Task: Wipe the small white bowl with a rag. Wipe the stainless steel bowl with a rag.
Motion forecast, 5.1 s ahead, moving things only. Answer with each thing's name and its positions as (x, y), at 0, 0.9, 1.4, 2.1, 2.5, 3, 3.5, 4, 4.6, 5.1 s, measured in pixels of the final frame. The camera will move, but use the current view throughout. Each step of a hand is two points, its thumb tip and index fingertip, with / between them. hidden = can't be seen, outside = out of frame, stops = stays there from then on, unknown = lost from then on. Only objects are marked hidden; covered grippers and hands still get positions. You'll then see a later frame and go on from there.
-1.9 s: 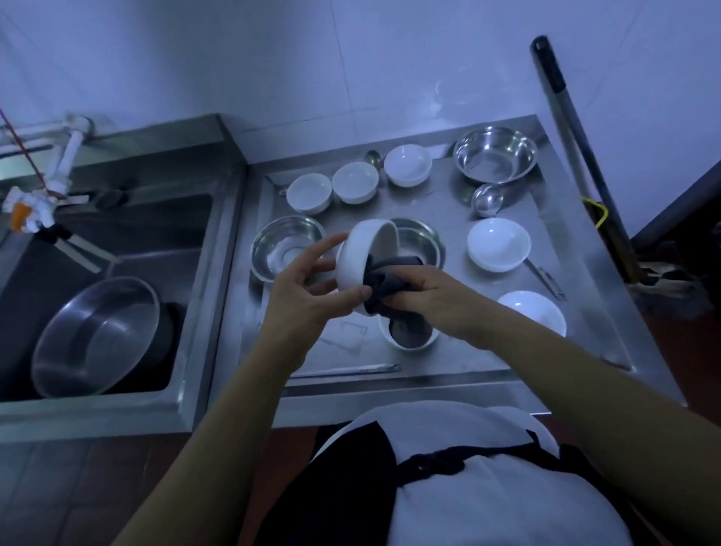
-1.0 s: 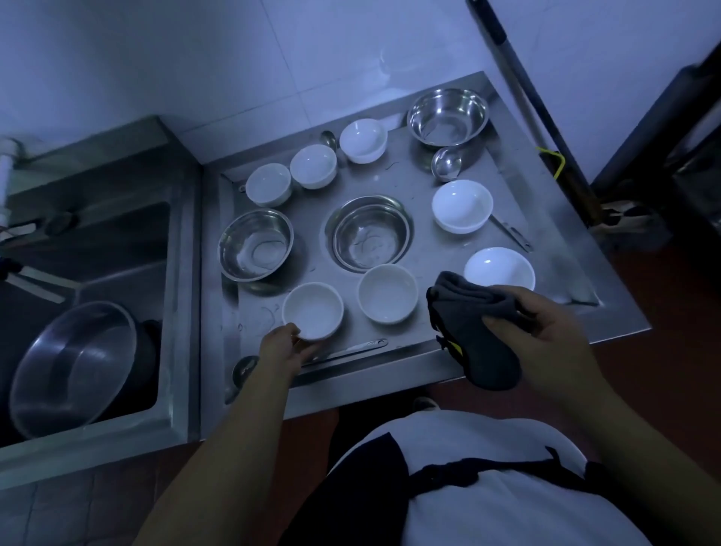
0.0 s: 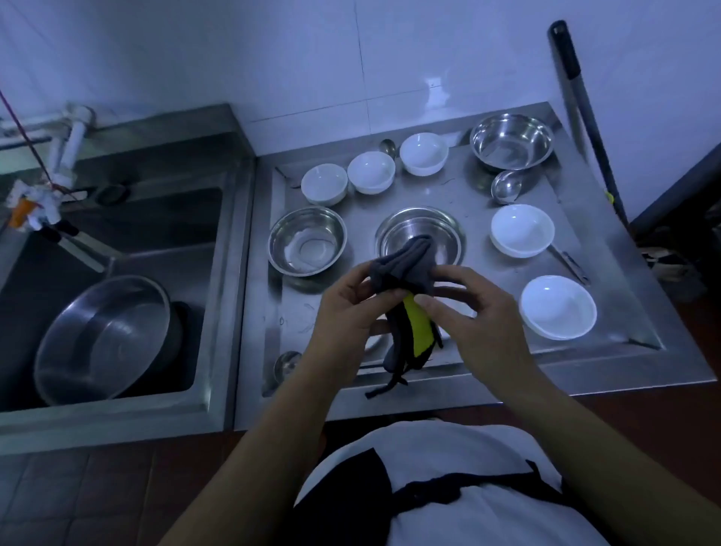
dark gray rag: (406, 298) (355, 264) (327, 294) (314, 325) (366, 343) (375, 362) (374, 351) (319, 212) (296, 266) (263, 243)
stainless steel bowl: (306, 241) (306, 241) (306, 241) (306, 241) (306, 241) (303, 238) (311, 228) (304, 220) (297, 233) (306, 221)
left hand: (398, 296)/(398, 269) (350, 266)/(362, 250) (312, 279)/(344, 277) (302, 308)/(319, 284) (289, 267)/(289, 276) (292, 260)/(291, 261) (272, 263)/(269, 236) (252, 266)/(252, 211) (260, 284)/(248, 225) (246, 247)/(257, 217)
right hand: (422, 297)/(427, 275) (369, 270)/(358, 259) (337, 299)/(345, 274) (324, 335)/(321, 317) (376, 348)/(377, 332) (389, 364)/(390, 350) (392, 350)/(384, 342) (320, 231)/(316, 213) (275, 277)/(277, 271) (270, 215)/(260, 213)

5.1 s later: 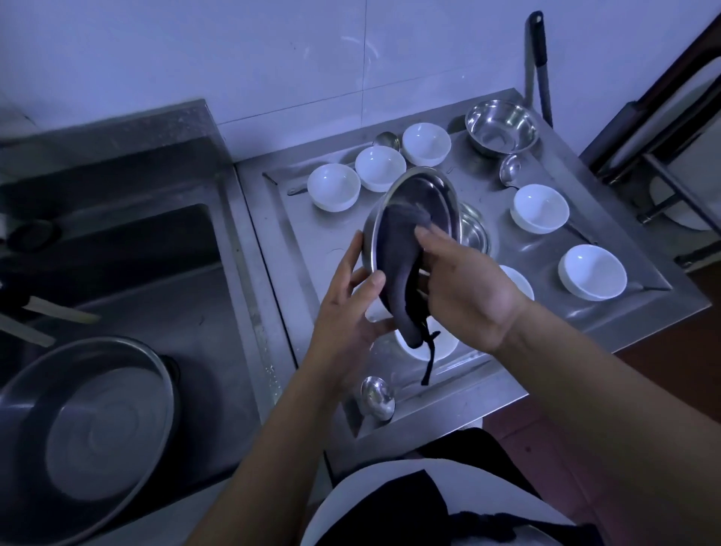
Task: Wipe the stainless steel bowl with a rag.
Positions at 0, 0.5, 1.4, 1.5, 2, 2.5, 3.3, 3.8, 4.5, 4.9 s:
dark gray rag: (403, 265) (418, 314) (514, 259) (513, 286) (472, 174) (501, 152) outside outside outside outside
stainless steel bowl: (412, 231) (424, 257) (424, 215) (434, 204) (597, 68) outside outside outside outside outside
left hand: (388, 274)/(365, 236) (387, 288)/(367, 246) (375, 278)/(347, 216) (380, 273)/(346, 213) (451, 225)/(408, 138) (563, 195)/(581, 56) outside outside outside outside
right hand: (415, 231)/(385, 230) (411, 307)/(388, 298) (540, 236)/(526, 225) (532, 255)/(516, 245) (484, 194)/(453, 206) (517, 146)/(532, 137) outside outside outside unknown

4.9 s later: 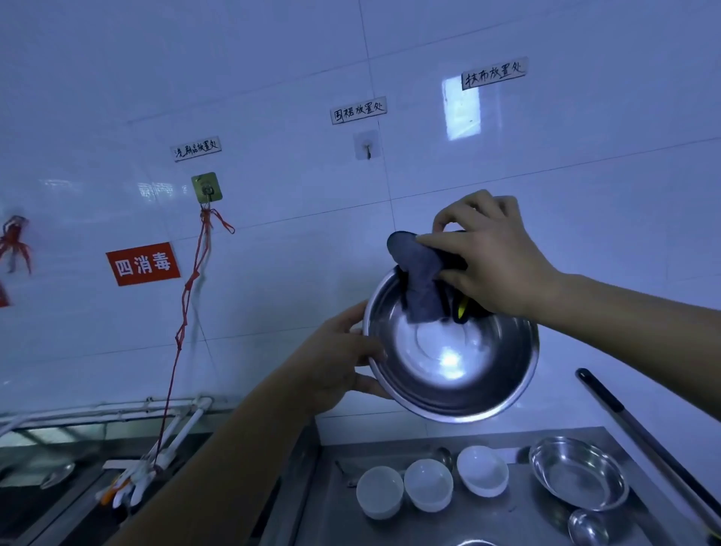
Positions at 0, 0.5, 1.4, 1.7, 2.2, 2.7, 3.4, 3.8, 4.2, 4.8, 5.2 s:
dark gray rag: (428, 281) (442, 303) (473, 418) (499, 439) (492, 425) (479, 470) (500, 501) (432, 452) (402, 486) (436, 472) (453, 489)
stainless steel bowl: (451, 343) (427, 320) (389, 393) (383, 407) (412, 414) (425, 388) (422, 458) (357, 494) (358, 479) (395, 537) (369, 517)
left hand: (386, 361)/(408, 310) (392, 363)/(396, 304) (363, 435)/(354, 376) (354, 452)/(346, 393) (382, 465)/(372, 404) (380, 459)/(389, 450) (377, 517)/(382, 503) (455, 514)/(413, 437) (397, 536)/(400, 456) outside/(395, 479) (317, 477)/(353, 452)
right hand: (445, 271)/(425, 244) (470, 287)/(453, 267) (511, 415)/(496, 395) (520, 428)/(525, 415) (490, 398)/(479, 395) (468, 443)/(458, 418) (485, 479)/(481, 444) (444, 508)/(427, 451) (425, 524)/(400, 469) (410, 437)/(384, 425) (446, 467)/(417, 442)

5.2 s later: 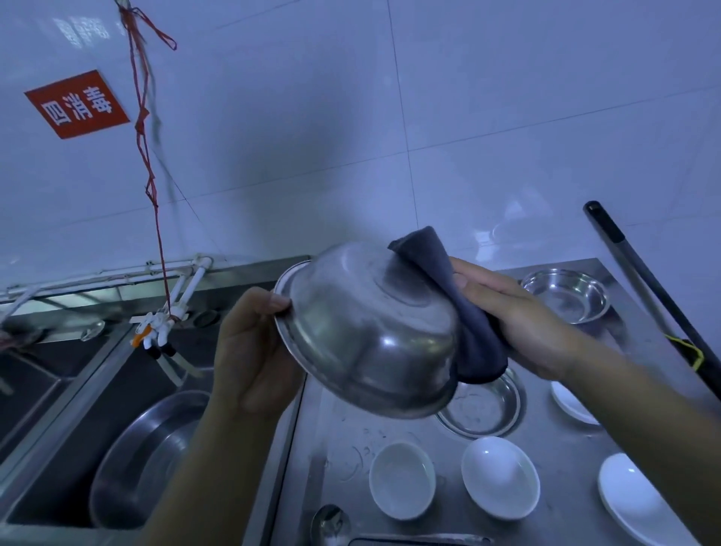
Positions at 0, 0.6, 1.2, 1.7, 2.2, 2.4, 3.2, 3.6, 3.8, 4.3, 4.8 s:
dark gray rag: (456, 304) (428, 285) (387, 286) (448, 313) (461, 306) (443, 309) (450, 442) (435, 454) (460, 425) (383, 383) (384, 476)
stainless steel bowl: (370, 330) (376, 309) (404, 345) (389, 308) (382, 331) (373, 335) (386, 364) (369, 364) (352, 372) (386, 385) (386, 442)
left hand: (311, 298)/(348, 273) (357, 324)/(370, 270) (398, 328)/(400, 290) (350, 295)/(375, 286) (315, 309)/(327, 297) (315, 334)/(336, 319) (342, 399)/(340, 358) (334, 406)/(326, 364) (326, 408)/(314, 365) (355, 420)/(361, 366) (352, 464)/(367, 411)
right hand: (450, 285)/(419, 265) (428, 331)/(425, 271) (410, 316)/(382, 291) (442, 368)/(439, 331) (444, 365)/(467, 309) (454, 351)/(454, 309) (453, 408)/(447, 370) (450, 443)/(439, 398) (473, 430)/(470, 389) (392, 379)/(395, 338) (406, 477)/(370, 451)

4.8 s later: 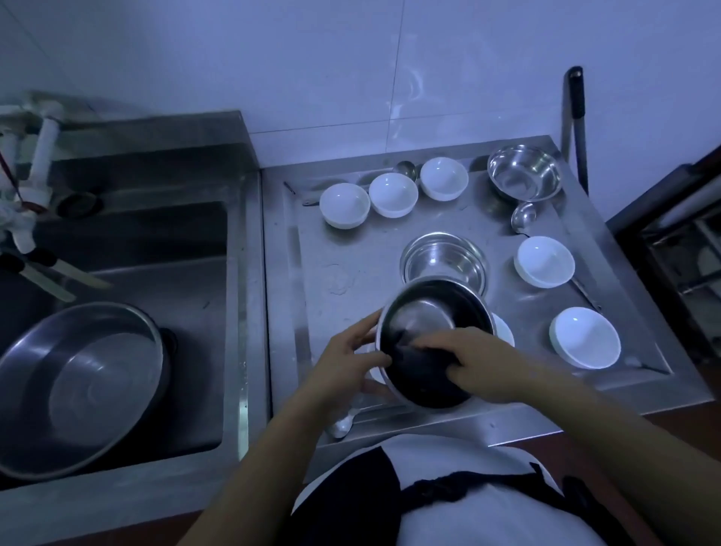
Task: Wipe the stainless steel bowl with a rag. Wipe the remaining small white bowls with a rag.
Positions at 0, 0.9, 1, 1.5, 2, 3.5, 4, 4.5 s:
dark gray rag: (426, 369) (463, 362) (464, 360) (422, 330) (465, 328) (464, 346) (494, 363) outside
stainless steel bowl: (436, 340) (342, 293) stops
small white bowl: (345, 206) (345, 206) (345, 206) (345, 206) (345, 206) (385, 227) (502, 265) (588, 274)
left hand: (390, 364)/(399, 310) (326, 315)/(313, 308) (324, 306)/(303, 289) (410, 319)/(423, 291) (440, 398)/(478, 313) (361, 242)/(359, 213) (476, 301)/(472, 242) (577, 312)/(572, 254)
right hand: (451, 367)/(402, 348) (482, 374)/(472, 351) (482, 376)/(469, 351) (481, 323)/(492, 309) (450, 331)/(458, 303) (496, 340)/(482, 330) (532, 344)/(512, 335) outside

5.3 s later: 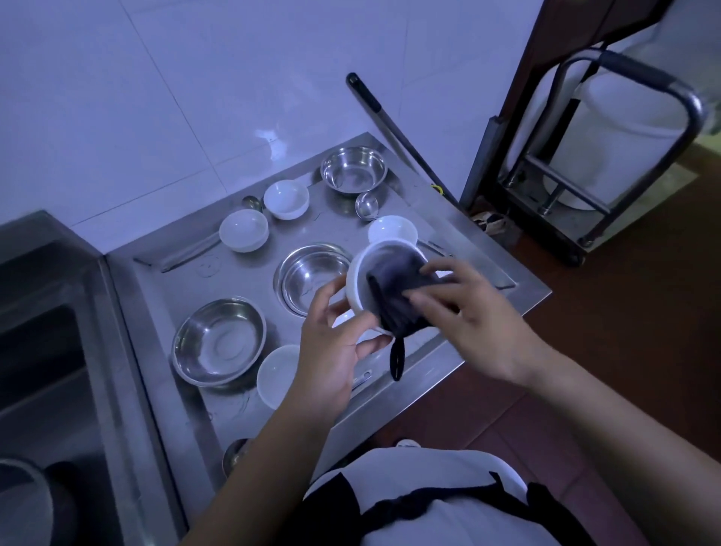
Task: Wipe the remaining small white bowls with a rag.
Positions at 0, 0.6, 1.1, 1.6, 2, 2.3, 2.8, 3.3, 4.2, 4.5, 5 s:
dark gray rag: (400, 293) (392, 291) (363, 261) (376, 253) (364, 260) (330, 277) (309, 262) (346, 232) (508, 239) (510, 261) (513, 317)
small white bowl: (385, 284) (370, 271) (324, 249) (346, 246) (342, 278) (319, 300) (267, 266) (352, 254) (525, 226) (509, 250) (486, 281)
left hand: (379, 318)/(365, 276) (362, 311)/(343, 255) (326, 299)/(298, 240) (320, 276)/(328, 213) (325, 309)/(322, 249) (287, 311)/(313, 254) (294, 308)/(243, 249) (335, 275)/(315, 219) (495, 269)/(495, 195) (492, 282)/(476, 219) (469, 312)/(446, 258)
right hand: (408, 303)/(404, 306) (381, 299)/(389, 284) (367, 265)/(362, 236) (388, 256)/(398, 208) (386, 266)/(391, 242) (351, 278)/(338, 246) (315, 270)/(339, 247) (365, 226)/(352, 203) (502, 243)/(520, 260) (526, 263)/(515, 206) (511, 297)/(516, 285)

